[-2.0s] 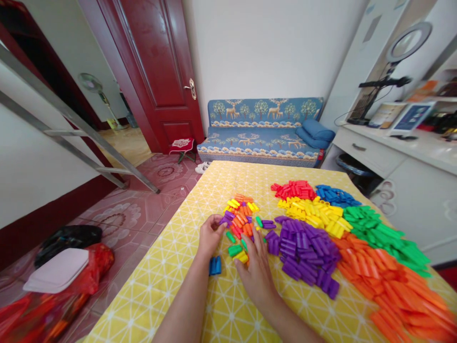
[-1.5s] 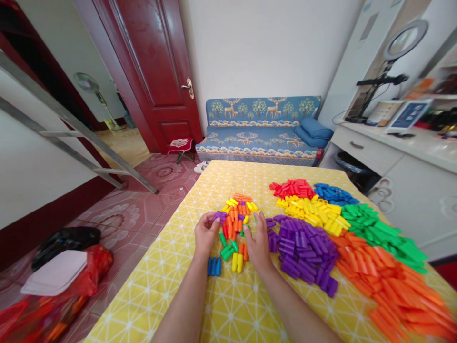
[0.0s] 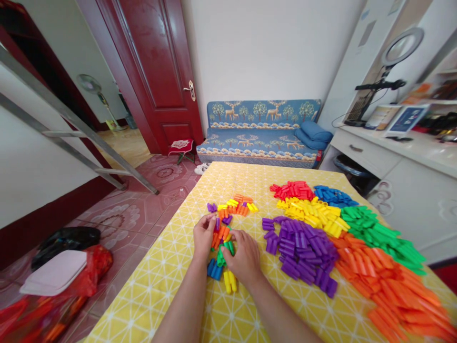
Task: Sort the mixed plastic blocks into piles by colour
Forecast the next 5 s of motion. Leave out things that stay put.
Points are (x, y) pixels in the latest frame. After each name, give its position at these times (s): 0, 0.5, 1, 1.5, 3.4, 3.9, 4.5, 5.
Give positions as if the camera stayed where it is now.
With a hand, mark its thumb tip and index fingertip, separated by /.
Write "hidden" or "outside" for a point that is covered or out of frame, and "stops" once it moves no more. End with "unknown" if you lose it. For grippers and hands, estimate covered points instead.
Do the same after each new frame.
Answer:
green plastic block: (229, 248) (229, 251) (234, 245) (241, 230) (403, 233) (386, 224) hidden hidden
left hand: (215, 216)/(216, 215) (216, 217)/(216, 215) (217, 218)/(218, 216) (237, 233)/(235, 234) (229, 227)/(232, 226) stops
right hand: (227, 247)/(230, 234) (227, 253)/(224, 239) (234, 245)/(230, 236) (240, 231)/(245, 232) (408, 225)/(414, 231) (391, 221)/(394, 225) (368, 205)/(362, 201) (239, 252)/(235, 232)

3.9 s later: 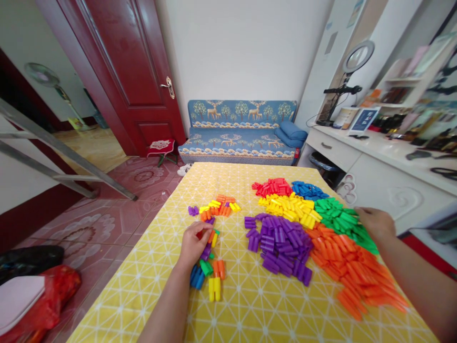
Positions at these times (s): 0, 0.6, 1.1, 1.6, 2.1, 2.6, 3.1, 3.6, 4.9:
right hand: (354, 209)/(357, 213) (335, 198)/(330, 194) (221, 254)/(216, 234) (218, 255)/(214, 239) (219, 256)/(212, 238) (217, 255)/(212, 249) (216, 255)/(212, 254) (218, 259)/(215, 257) (208, 267)/(207, 256)

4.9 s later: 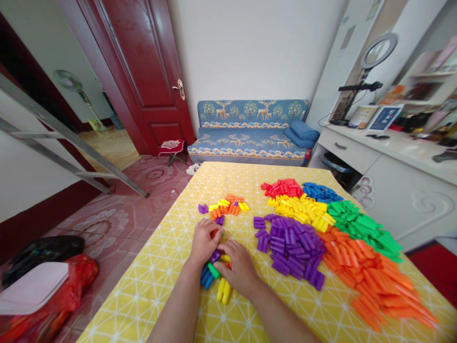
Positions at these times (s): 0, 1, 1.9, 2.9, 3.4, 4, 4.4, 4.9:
purple plastic block: (216, 255) (229, 242) (258, 235) hidden hidden hidden hidden hidden
right hand: (217, 264)/(217, 253) (234, 249)/(229, 242) (254, 235)/(250, 230) (258, 231)/(251, 225) (253, 240)/(242, 230) (231, 242)/(231, 224) (234, 242)/(232, 225) (234, 242)/(228, 235)

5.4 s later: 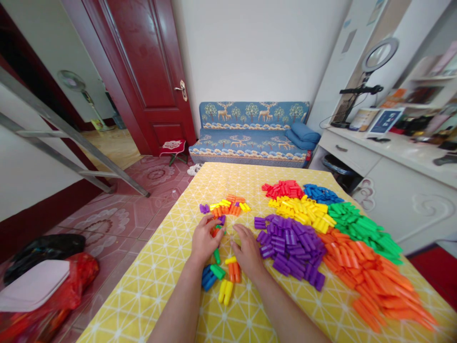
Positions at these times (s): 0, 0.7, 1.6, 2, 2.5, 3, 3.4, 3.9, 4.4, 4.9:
orange plastic block: hidden (224, 244) (224, 244) (224, 244) (225, 247) (233, 234) stops
narrow green plastic block: (219, 227) (230, 237) (232, 239) (233, 242) (235, 248) stops
left hand: (222, 228)/(223, 222) (225, 229)/(228, 223) (228, 231)/(226, 229) (226, 228)/(225, 231) (224, 229)/(224, 221) (228, 233)/(227, 222) (231, 238)/(231, 226) (228, 233)/(229, 231) (232, 238)/(230, 233) (234, 240)/(233, 232)
right hand: (235, 242)/(232, 227) (230, 245)/(228, 227) (228, 249)/(227, 231) (227, 248)/(226, 232) (226, 251)/(230, 244) (231, 238)/(237, 236) (237, 233)/(237, 228) (239, 234)/(239, 232) (240, 234)/(239, 232) (240, 236)/(236, 229)

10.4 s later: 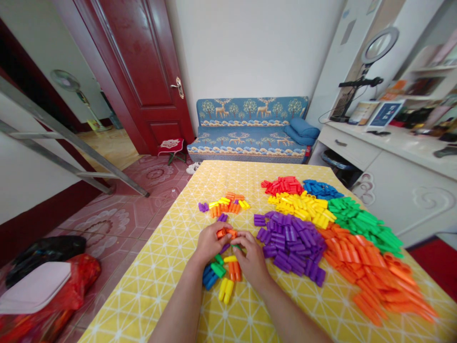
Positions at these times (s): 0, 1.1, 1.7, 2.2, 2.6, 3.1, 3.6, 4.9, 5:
orange plastic block: (223, 232) (224, 232) (231, 241) (303, 227) (381, 261) hidden hidden hidden hidden
orange plastic block: hidden hidden (219, 234) (218, 228) (218, 229) (217, 230) (227, 231) (228, 251) (225, 251)
left hand: (230, 235)/(232, 228) (230, 234)/(232, 229) (231, 233)/(231, 232) (228, 228)/(229, 226) (228, 229)/(229, 226) (224, 228)/(229, 219) (227, 232)/(229, 221) (224, 225)/(221, 222) (224, 225)/(221, 221)
right hand: (237, 248)/(231, 245) (238, 248)/(232, 241) (236, 248)/(233, 237) (305, 238)/(309, 228) (363, 250)/(370, 246) (296, 248)/(294, 236) (236, 247)/(239, 226) (240, 260)/(228, 246) (234, 262)/(224, 246)

